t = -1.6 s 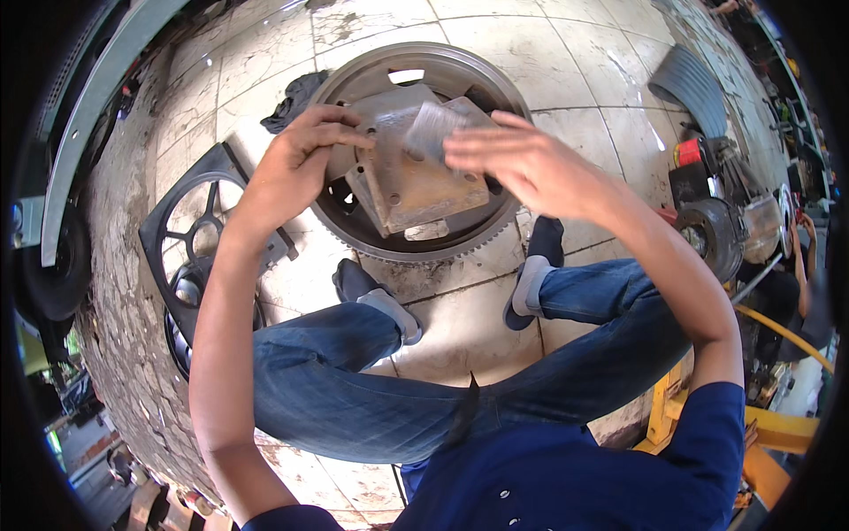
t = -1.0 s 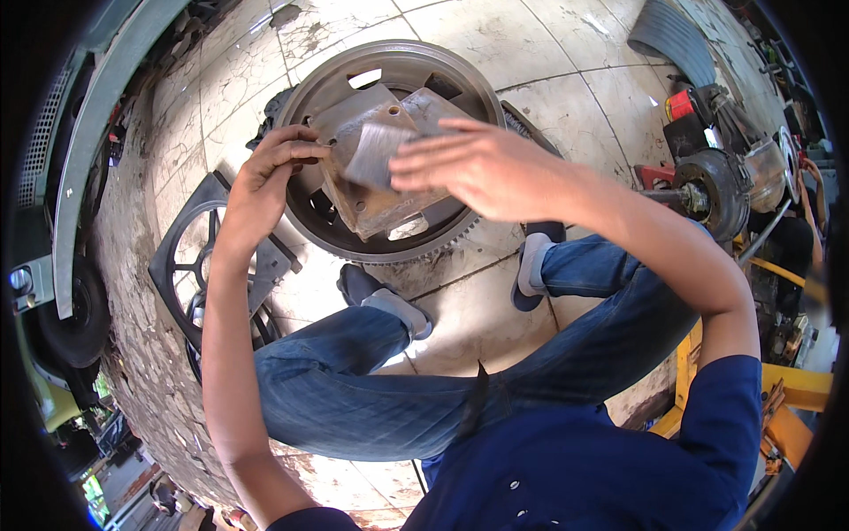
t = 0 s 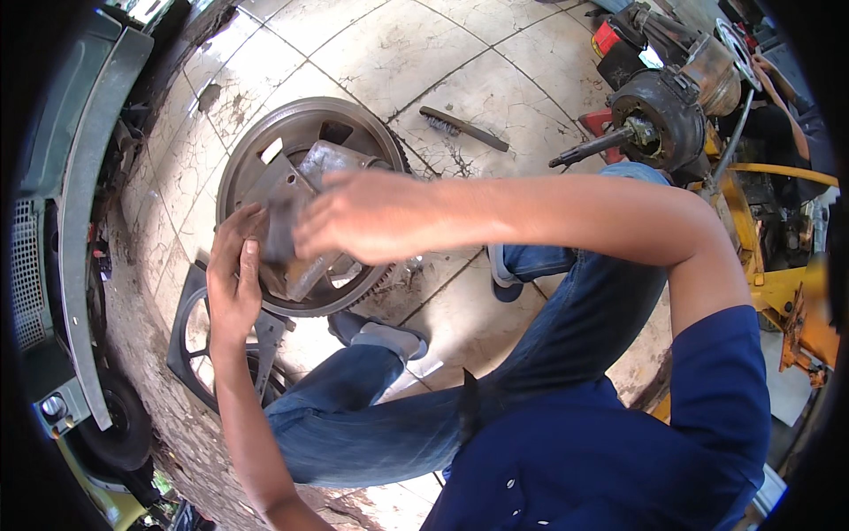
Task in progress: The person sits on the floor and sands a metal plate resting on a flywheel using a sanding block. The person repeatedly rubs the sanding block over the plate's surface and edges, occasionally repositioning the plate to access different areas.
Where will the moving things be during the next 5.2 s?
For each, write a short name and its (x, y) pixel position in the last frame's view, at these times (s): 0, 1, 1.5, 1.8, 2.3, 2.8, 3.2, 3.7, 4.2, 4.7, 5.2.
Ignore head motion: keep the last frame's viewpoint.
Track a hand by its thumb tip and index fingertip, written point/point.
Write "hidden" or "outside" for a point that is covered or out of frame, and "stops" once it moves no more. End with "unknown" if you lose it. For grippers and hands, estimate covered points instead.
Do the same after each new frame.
grey sandpaper piece: (283, 231) hidden hidden hidden hidden (298, 216) (301, 243) (296, 203) (294, 237) (292, 208) (294, 226)
rusty metal plate bracket: (297, 223) hidden hidden hidden (322, 245) (316, 225) (301, 218) (309, 219) stops

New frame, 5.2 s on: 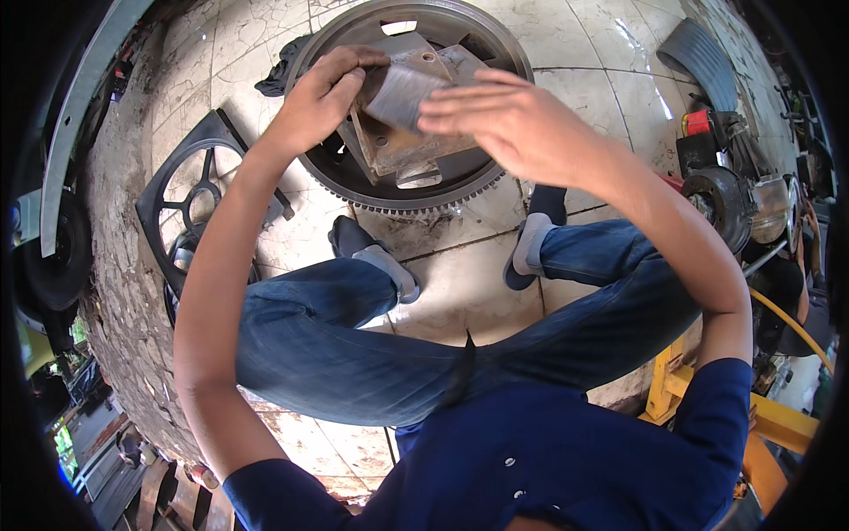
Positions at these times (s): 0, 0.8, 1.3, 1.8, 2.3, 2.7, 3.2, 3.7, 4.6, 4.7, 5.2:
grey sandpaper piece: (406, 100) (405, 114) (428, 99) (404, 127) (426, 157) (424, 164) (421, 125) (411, 79) (437, 71) stops
rusty metal plate bracket: (410, 110) (406, 116) (411, 125) (402, 136) (414, 92) (413, 96) (408, 108) (412, 115) (409, 108) stops
left hand: (352, 71)/(381, 61) (355, 67)/(378, 58) (365, 60)/(382, 58) (356, 66)/(375, 67) (346, 69)/(370, 80) (345, 73)/(369, 80) (358, 67)/(374, 71) (346, 73)/(370, 48) (346, 75)/(371, 63) stops
right hand: (470, 122)/(426, 122) (469, 132)/(427, 136) (487, 110)/(445, 92) (473, 132)/(434, 131) (485, 184)/(456, 174) (481, 181)/(458, 173) (483, 136)/(452, 143) (452, 103)/(421, 87) (458, 115)/(436, 99) (461, 113)/(439, 98) (461, 116)/(443, 100)

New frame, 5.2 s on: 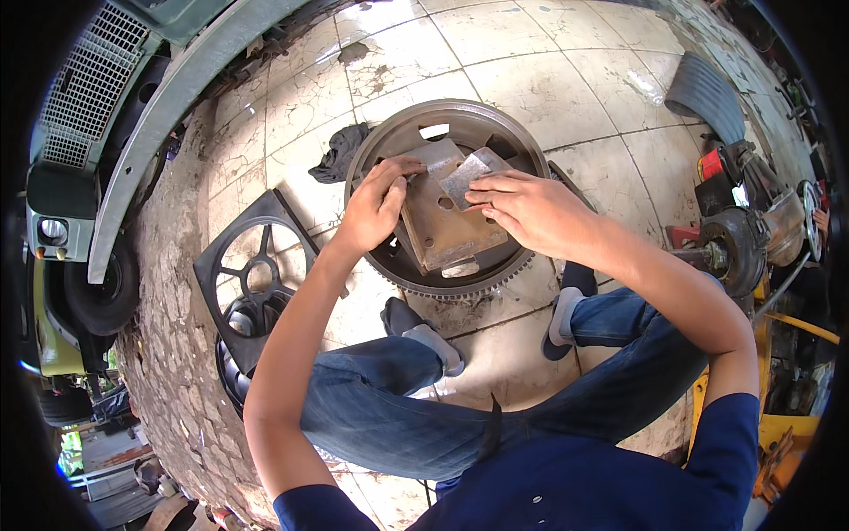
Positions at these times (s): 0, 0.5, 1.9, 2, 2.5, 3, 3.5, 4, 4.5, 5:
grey sandpaper piece: (470, 181) (449, 209) (471, 185) (460, 201) (443, 218) (461, 181) (439, 216) (437, 232) (457, 187) (439, 198)
left hand: (397, 182)/(417, 171) (397, 182)/(409, 162) (397, 187)/(405, 172) (398, 186)/(405, 171) (398, 179)/(405, 166) (394, 177)/(402, 163) stops
right hand: (490, 216)/(475, 202) (468, 247)/(453, 223) (473, 238)/(455, 218) (469, 249)/(452, 228) (471, 244)/(450, 224) (475, 220)/(460, 205) (464, 246)/(450, 236) (465, 252)/(449, 238) (468, 228)/(453, 212) (454, 231)/(439, 218)

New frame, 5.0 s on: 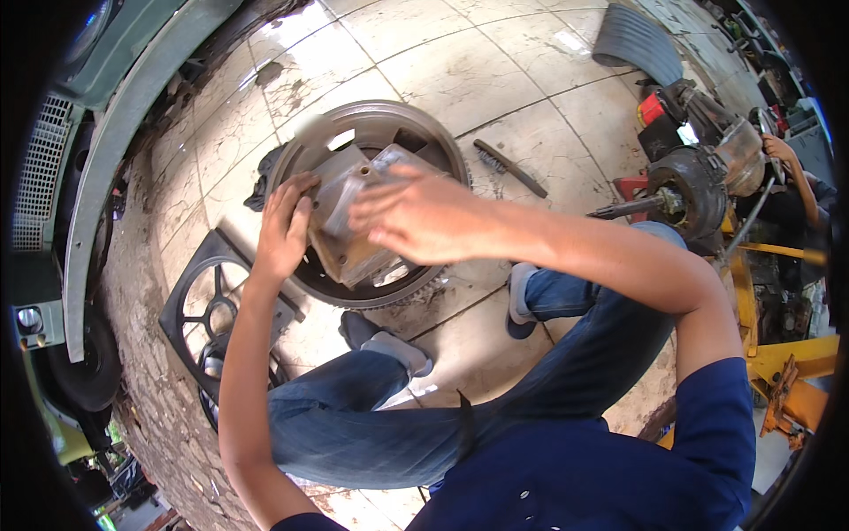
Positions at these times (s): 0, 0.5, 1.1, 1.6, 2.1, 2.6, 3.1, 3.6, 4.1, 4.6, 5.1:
grey sandpaper piece: (350, 207) (344, 247) (356, 178) (365, 164) (358, 185) (346, 216) (349, 254) (345, 243) (348, 217) (356, 197) (361, 181)
right hand: (371, 238)/(356, 228) (368, 261)/(351, 252) (380, 203)/(366, 197) (383, 194)/(370, 187) (382, 215)/(368, 201) (377, 242)/(359, 228) (380, 267)/(361, 250) (375, 255)/(360, 241) (380, 235)/(364, 223) (391, 217)/(375, 209) (384, 217)/(370, 207)

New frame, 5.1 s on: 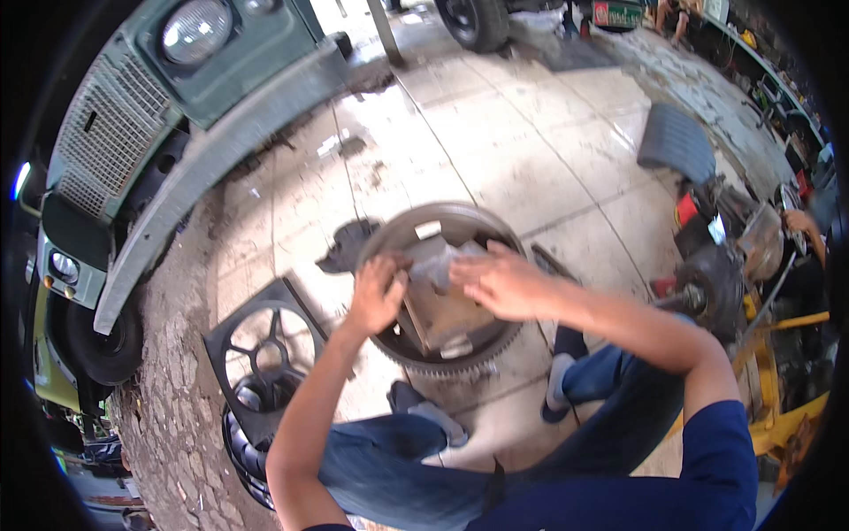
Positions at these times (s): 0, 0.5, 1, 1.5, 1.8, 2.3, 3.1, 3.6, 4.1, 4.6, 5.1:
grey sandpaper piece: (446, 269) (439, 319) (434, 324) (443, 291) (444, 298) (446, 270) (438, 290) (432, 296) stops
right hand: (461, 301)/(449, 291) (459, 334)/(445, 317) (452, 342)/(440, 324) (462, 316)/(450, 299) (461, 318)/(450, 302) (462, 295)/(452, 278) (457, 321)/(442, 300) (454, 318)/(436, 297) (453, 321)/(439, 298) (449, 326)/(437, 301) (444, 321)/(436, 298)

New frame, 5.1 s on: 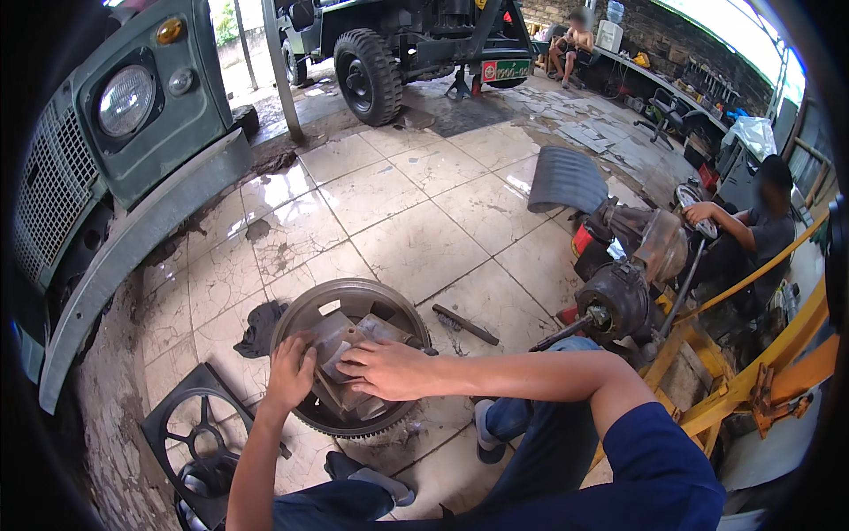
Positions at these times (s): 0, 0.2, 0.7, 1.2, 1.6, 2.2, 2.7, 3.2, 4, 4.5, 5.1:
grey sandpaper piece: (338, 361) (344, 349) (343, 351) (345, 360) (343, 347) (347, 359) (344, 345) (344, 372) (347, 328) (333, 337) (335, 346)
left hand: (312, 353)/(314, 340) (313, 355)/(316, 343) (313, 356)/(320, 344) (311, 358)/(318, 343) (314, 356)/(320, 342) (313, 356)/(322, 341) (316, 355)/(324, 342) (311, 355)/(315, 338) (304, 361)/(297, 329) (298, 358)/(290, 331) (289, 362)/(278, 333)
right hand: (355, 387)/(344, 368) (357, 380)/(345, 362) (356, 377)/(348, 359) (358, 382)/(351, 360) (355, 375)/(351, 359) (357, 380)/(351, 359) (351, 371)/(349, 351) (355, 389)/(350, 372) (355, 346)/(347, 333) (338, 354)/(329, 339) (337, 361)/(329, 345)

